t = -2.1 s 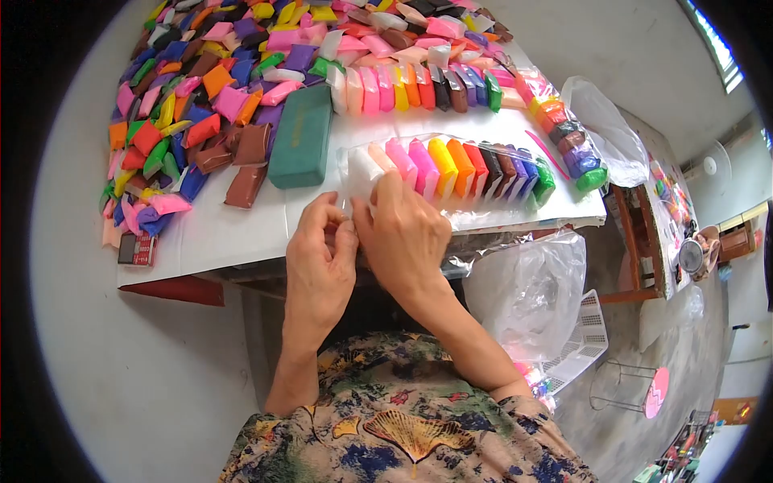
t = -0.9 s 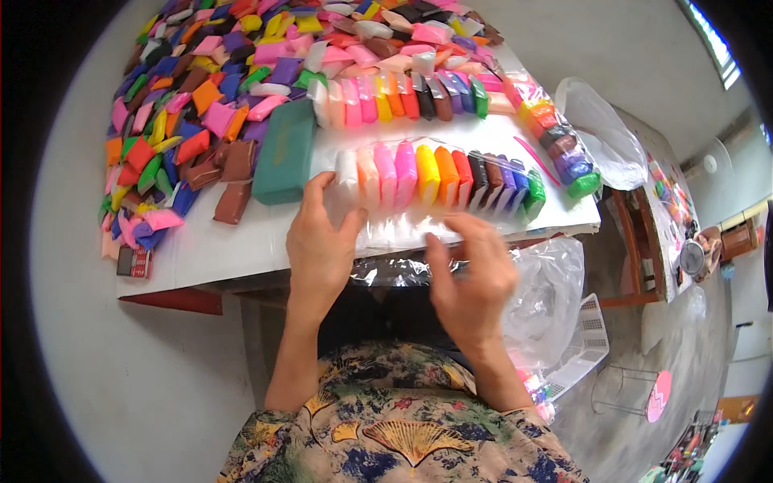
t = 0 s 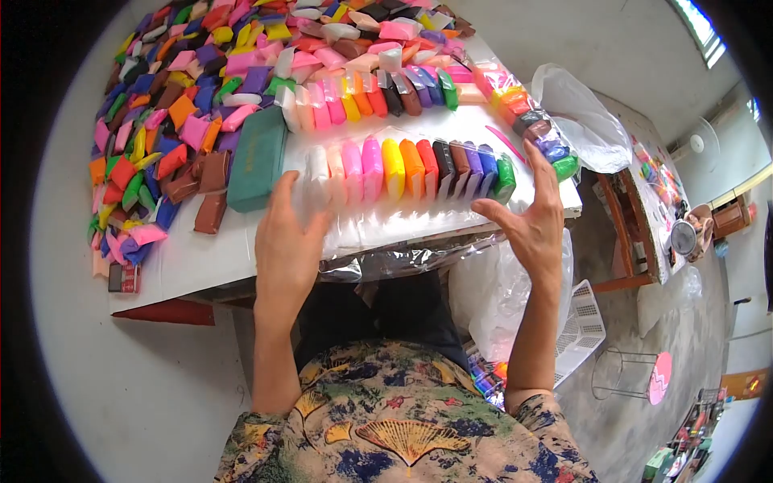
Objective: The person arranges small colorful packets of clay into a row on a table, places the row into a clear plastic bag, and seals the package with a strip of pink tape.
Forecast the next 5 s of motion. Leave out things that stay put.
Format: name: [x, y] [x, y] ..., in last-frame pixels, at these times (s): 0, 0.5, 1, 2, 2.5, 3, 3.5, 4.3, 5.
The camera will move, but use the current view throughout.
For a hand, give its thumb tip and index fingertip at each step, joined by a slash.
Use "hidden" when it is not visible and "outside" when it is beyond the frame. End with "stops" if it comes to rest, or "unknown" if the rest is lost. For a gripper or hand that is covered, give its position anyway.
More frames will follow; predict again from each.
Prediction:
left hand: [320, 214]/[297, 178] [389, 203]/[405, 119] [393, 188]/[405, 125] [380, 185]/[399, 139] [385, 187]/[406, 128] [381, 185]/[403, 158] [390, 194]/[396, 171] [376, 165]/[368, 172] [373, 165]/[348, 163]
right hand: [475, 202]/[529, 145] [468, 210]/[472, 129] [450, 197]/[472, 126] [473, 195]/[492, 130] [468, 281]/[482, 208] [460, 224]/[458, 212] [454, 178]/[457, 174] [447, 149]/[455, 151] [412, 162]/[450, 151]

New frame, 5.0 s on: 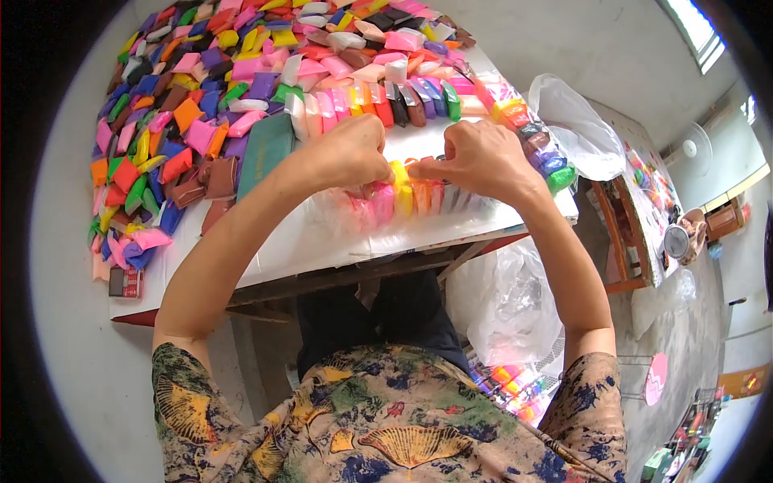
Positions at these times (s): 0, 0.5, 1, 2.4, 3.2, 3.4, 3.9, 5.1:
left hand: [383, 176]/[360, 173] [384, 179]/[356, 180] [381, 179]/[362, 176] [482, 171]/[478, 171] [484, 176]/[480, 178] [483, 176]/[478, 176] [487, 175]/[480, 177] [463, 172]/[451, 158]
right hand: [421, 173]/[456, 163] [435, 171]/[472, 154] [438, 159]/[465, 150] [514, 200]/[513, 185] [526, 196]/[533, 191] [526, 201]/[533, 192] [534, 177]/[529, 184] [498, 199]/[498, 175]

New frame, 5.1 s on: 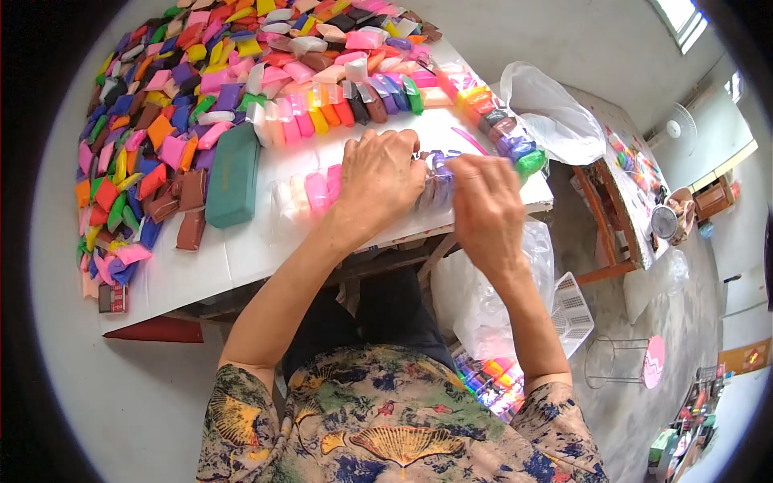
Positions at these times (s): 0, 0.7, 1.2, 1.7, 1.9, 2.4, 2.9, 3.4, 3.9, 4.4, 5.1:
clear bag with a row of colorful clay packets: [377, 188] [373, 186] [348, 194] [342, 189] [345, 188] [351, 185] [354, 186] [367, 187] [375, 187] [383, 181] [378, 183]
left hand: [421, 163]/[409, 151] [390, 139]/[392, 126] [286, 237]/[271, 213] [259, 203]/[272, 210] [259, 200]/[268, 213] [253, 200]/[245, 193] [288, 217]/[279, 193] [313, 216]/[309, 188] [309, 211]/[304, 186] [297, 158]/[300, 176] [301, 233]/[296, 179]
right hand: [457, 188]/[453, 162] [442, 186]/[440, 167] [331, 201]/[313, 174] [309, 186]/[311, 185] [312, 185]/[310, 179] [327, 202]/[319, 187] [383, 192]/[381, 173] [405, 194]/[401, 177] [470, 174]/[469, 156] [475, 149]/[464, 125] [471, 205]/[478, 137]

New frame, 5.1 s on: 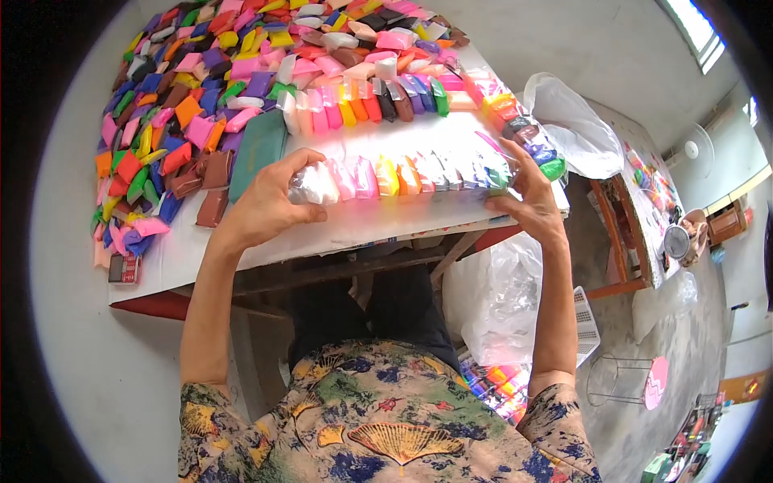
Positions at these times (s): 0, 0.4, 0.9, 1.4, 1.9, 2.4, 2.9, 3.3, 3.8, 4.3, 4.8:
clear bag with a row of colorful clay packets: [402, 178] [380, 183] [352, 188] [335, 183] [357, 181] [370, 170] [439, 188] [440, 190] [430, 192] [391, 164] [528, 341]
left hand: [324, 218]/[323, 166] [309, 228]/[310, 148] [312, 216]/[312, 160] [310, 209]/[304, 162] [353, 208]/[351, 173] [314, 206]/[309, 181] [353, 194]/[351, 172] [349, 190]/[354, 159] [344, 187]/[327, 157] [322, 182]/[327, 136] [430, 280]/[458, 200]
right hand: [490, 207]/[501, 141] [496, 211]/[515, 132] [425, 197]/[421, 154] [418, 192]/[417, 143] [368, 199]/[363, 177] [478, 202]/[493, 182] [406, 191]/[416, 177] [417, 188]/[439, 176] [482, 182]/[507, 185] [398, 169]/[407, 145] [523, 366]/[553, 343]

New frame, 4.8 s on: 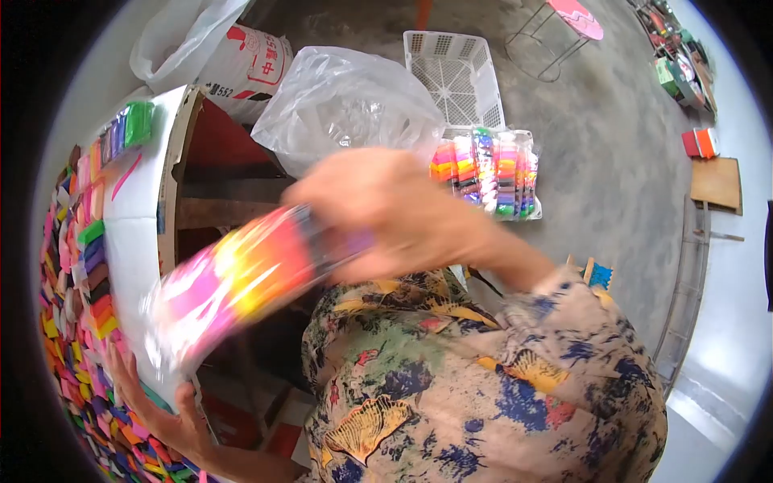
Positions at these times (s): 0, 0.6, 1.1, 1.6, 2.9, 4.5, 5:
clear bag with a row of colorful clay packets: [268, 263] [467, 168] [466, 175] stops
left hand: [176, 377]/[112, 348] [191, 345]/[176, 321] [220, 337]/[204, 314] [229, 321]/[216, 301] [222, 404]/[199, 394] unknown
right hand: [328, 257]/[297, 208] [454, 178]/[478, 177] [439, 186]/[451, 166] [440, 182]/[448, 164] [357, 138]/[361, 137] unknown

